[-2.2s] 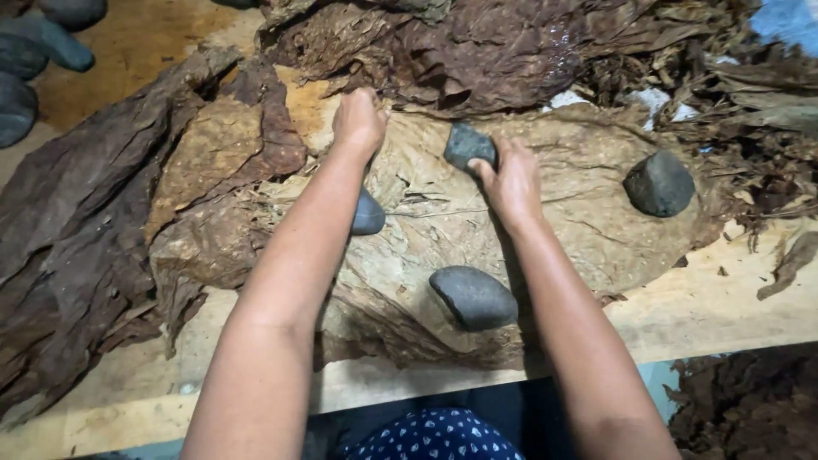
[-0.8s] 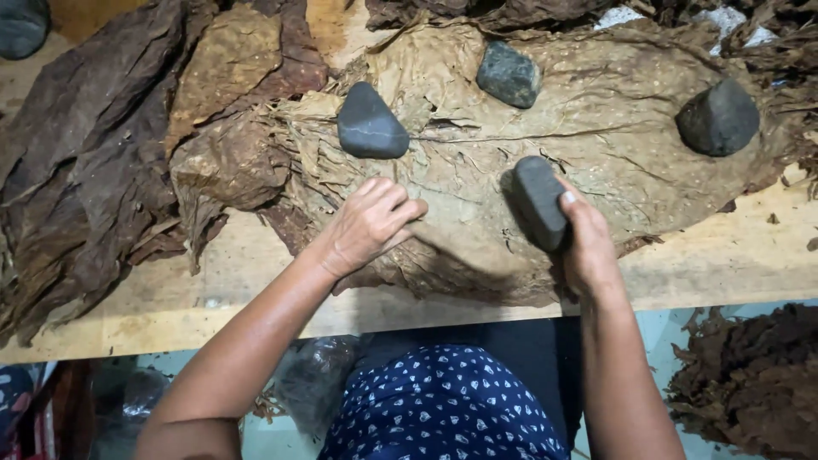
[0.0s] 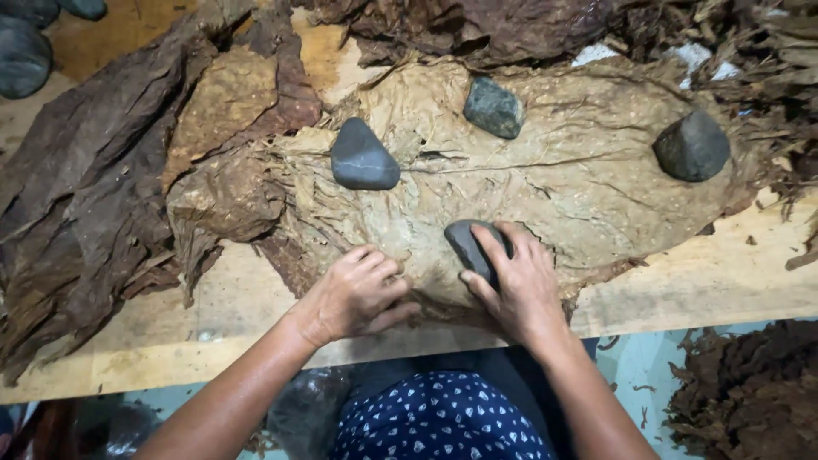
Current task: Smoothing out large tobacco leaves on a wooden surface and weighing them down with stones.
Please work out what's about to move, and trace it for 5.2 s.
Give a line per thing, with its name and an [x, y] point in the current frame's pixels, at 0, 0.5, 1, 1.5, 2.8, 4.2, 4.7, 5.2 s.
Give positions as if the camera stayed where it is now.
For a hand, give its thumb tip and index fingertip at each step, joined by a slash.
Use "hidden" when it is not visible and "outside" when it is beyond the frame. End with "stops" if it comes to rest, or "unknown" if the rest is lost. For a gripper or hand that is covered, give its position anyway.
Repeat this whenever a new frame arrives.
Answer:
oblong dark gray stone: [476, 249] [493, 252] stops
large olive-brown tobacco leaf: [89, 198] [89, 198] [89, 198] [89, 198] [89, 198] [93, 151] [20, 75] hidden
left hand: [420, 302]/[407, 286] [496, 187]/[448, 123] [492, 189]/[445, 129] [486, 150]/[434, 86] [206, 170]/[208, 151] outside outside unknown
right hand: [470, 278]/[476, 227] [537, 153]/[558, 121] [537, 108]/[539, 83] [589, 97]/[598, 75] [576, 105]/[591, 80] [580, 108]/[594, 81] [578, 104]/[597, 78] [472, 187]/[522, 74]

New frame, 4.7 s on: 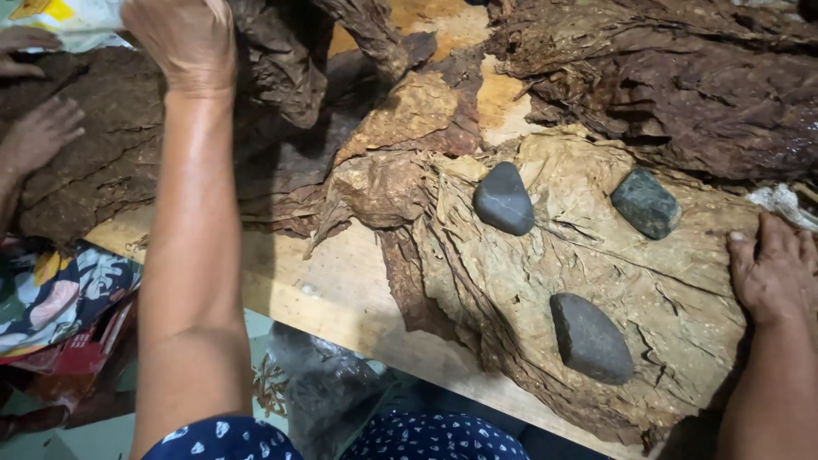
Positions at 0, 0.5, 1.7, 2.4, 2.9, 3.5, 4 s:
large olive-brown tobacco leaf: [294, 51] hidden [628, 300] [618, 293] [616, 304] [629, 257] [634, 267]
right hand: [736, 233]/[767, 214] [603, 269]/[704, 188] [573, 351]/[576, 317] [585, 331]/[588, 295] [635, 285]/[615, 294] [588, 174]/[570, 170] [474, 215]/[509, 173]

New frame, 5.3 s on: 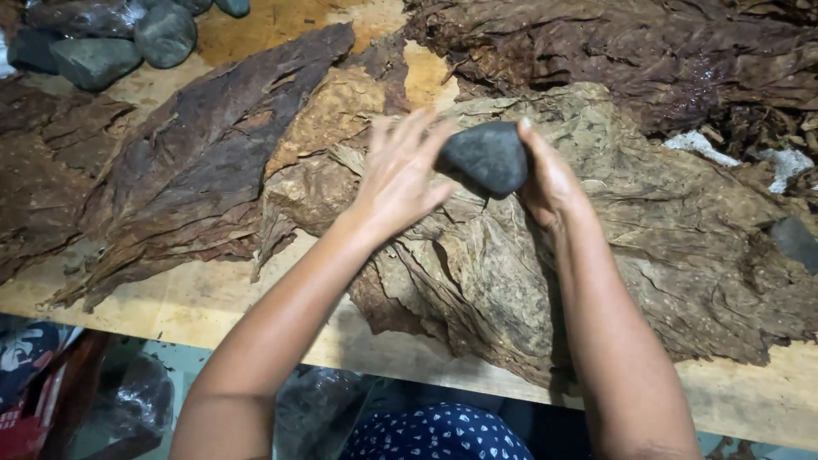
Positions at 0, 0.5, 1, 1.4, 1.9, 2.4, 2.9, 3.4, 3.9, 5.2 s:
triangular blue-gray stone: [486, 158] [477, 172] [370, 194] [357, 202] [486, 230] [613, 265] [647, 269] [646, 274] [652, 274] [667, 276]
large olive-brown tobacco leaf: [588, 230] [588, 230] [549, 234] [561, 230] [588, 221] [569, 219] [569, 220] [566, 226] [570, 222] [575, 225]
left hand: [453, 190]/[456, 126] [473, 200]/[475, 141] [335, 188]/[351, 163] [325, 194]/[334, 163] [495, 216]/[481, 190] [457, 134]/[439, 127] [429, 101]/[419, 115] [430, 166]/[416, 160] [430, 163]/[412, 166] [500, 185]/[503, 177]
right hand: [516, 119]/[495, 130] [546, 169]/[555, 139] [783, 287]/[816, 281] unknown

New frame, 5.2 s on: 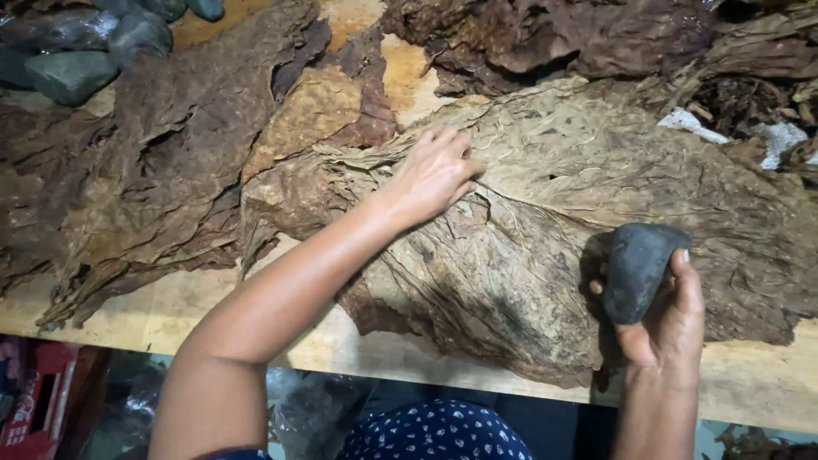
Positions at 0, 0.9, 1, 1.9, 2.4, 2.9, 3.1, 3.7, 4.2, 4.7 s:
triangular blue-gray stone: [642, 268] [426, 187] [428, 196] [419, 190] stops
oblong dark gray stone: hidden hidden hidden hidden [566, 315] [535, 310] [529, 312] [616, 358] [533, 295] [539, 305]
large olive-brown tobacco leaf: [556, 217] [560, 226] [560, 226] [560, 226] [572, 227] [584, 223] [586, 230] [574, 238] [564, 234] [572, 236]
left hand: [473, 182]/[476, 174] [434, 236]/[404, 182] [428, 244]/[400, 186] [537, 367]/[565, 320] [551, 305]/[560, 307] [538, 275]/[545, 270] [552, 293]/[559, 284] [519, 384]/[544, 364] [534, 128]/[521, 116] [551, 138]/[566, 143]
right hand: [678, 254]/[649, 236] [437, 166]/[448, 163] [441, 175]/[447, 173] [686, 322]/[682, 311] [573, 383]/[570, 360] [515, 329]/[557, 302] [507, 327]/[546, 303] [622, 399]/[645, 341] [532, 328]/[553, 288] [618, 279]/[630, 250]

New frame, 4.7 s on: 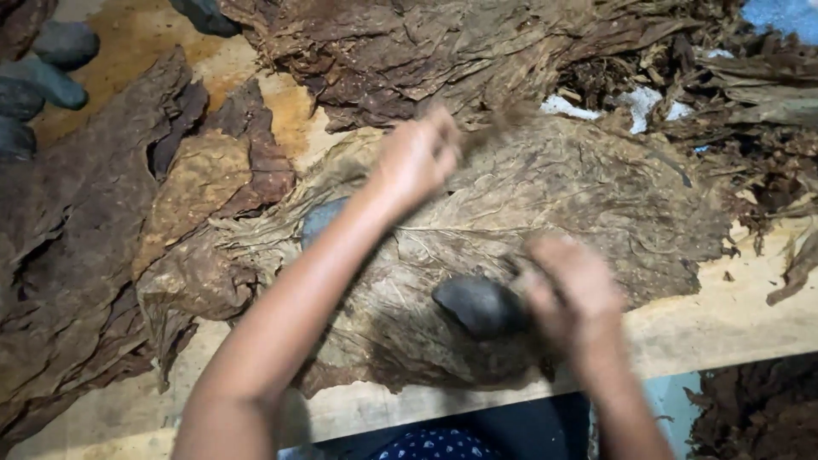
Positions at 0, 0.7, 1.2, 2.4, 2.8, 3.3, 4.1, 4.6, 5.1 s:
speckled greenish stone: hidden [446, 153] [538, 64] [466, 145] stops
chunky rounded gray stone: hidden hidden hidden hidden [680, 181] [652, 179] [758, 231] [690, 213] [727, 248]
large olive-brown tobacco leaf: [498, 230] [518, 246] [478, 234] [489, 236] [479, 233] [466, 235] [452, 234] [463, 224] [457, 232]
left hand: [439, 151]/[454, 153] [453, 222]/[451, 222] [410, 99]/[405, 107] [516, 156]/[522, 140] [622, 187]/[615, 190] [555, 200]/[559, 213] [620, 157]/[610, 168] [641, 196]/[651, 176] [641, 197]/[647, 167]
right hand: [526, 275]/[530, 244] [444, 176]/[464, 154] [512, 94]/[550, 45] [652, 179]/[688, 168] [604, 220]/[610, 206] [614, 199]/[678, 163] [781, 238]/[755, 218] [707, 216]/[709, 196] [758, 246]/[734, 241]

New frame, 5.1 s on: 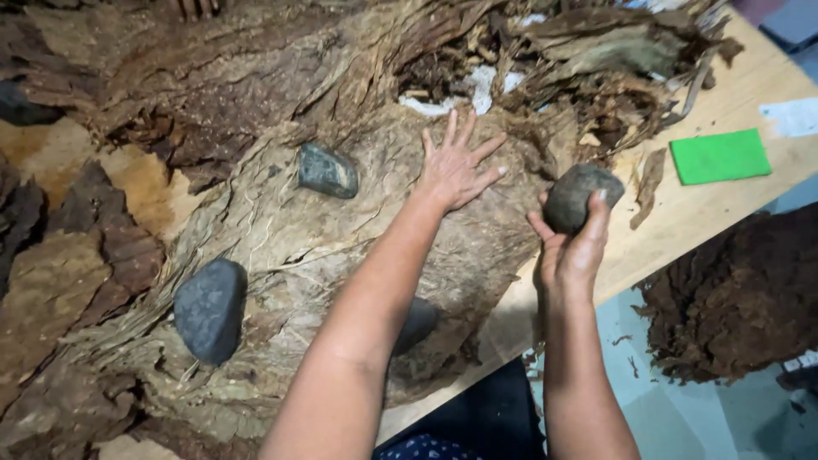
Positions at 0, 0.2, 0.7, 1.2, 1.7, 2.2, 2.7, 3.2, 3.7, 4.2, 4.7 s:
speckled greenish stone: [327, 171] [327, 171] [327, 171] [327, 171] [327, 171] [327, 171] [318, 173] [361, 115] [316, 192] [323, 190] [323, 190]
chunky rounded gray stone: [582, 198] [580, 186] [530, 149] stops
large olive-brown tobacco leaf: [351, 256] [351, 258] [351, 258] [366, 257] [376, 244] [379, 246] [368, 250] [374, 236] [378, 239] [369, 246] [369, 246]
left hand: [505, 171]/[503, 141] [504, 175]/[503, 143] [504, 169]/[502, 134] [376, 135]/[379, 115] [360, 110]/[361, 105] [348, 104]/[334, 110] [269, 158]/[250, 159] [212, 148]/[216, 149] [229, 156]/[195, 136] [324, 164]/[274, 137] [323, 207]/[294, 177]
right hand: [599, 191]/[586, 190] [577, 176]/[595, 168] [512, 165]/[538, 124] [505, 176]/[541, 123] [436, 221]/[446, 182] [431, 207]/[446, 171] [332, 197]/[349, 168] [365, 152]/[381, 116] [346, 191]/[341, 155] [376, 156]/[387, 122] [381, 215]/[392, 181]

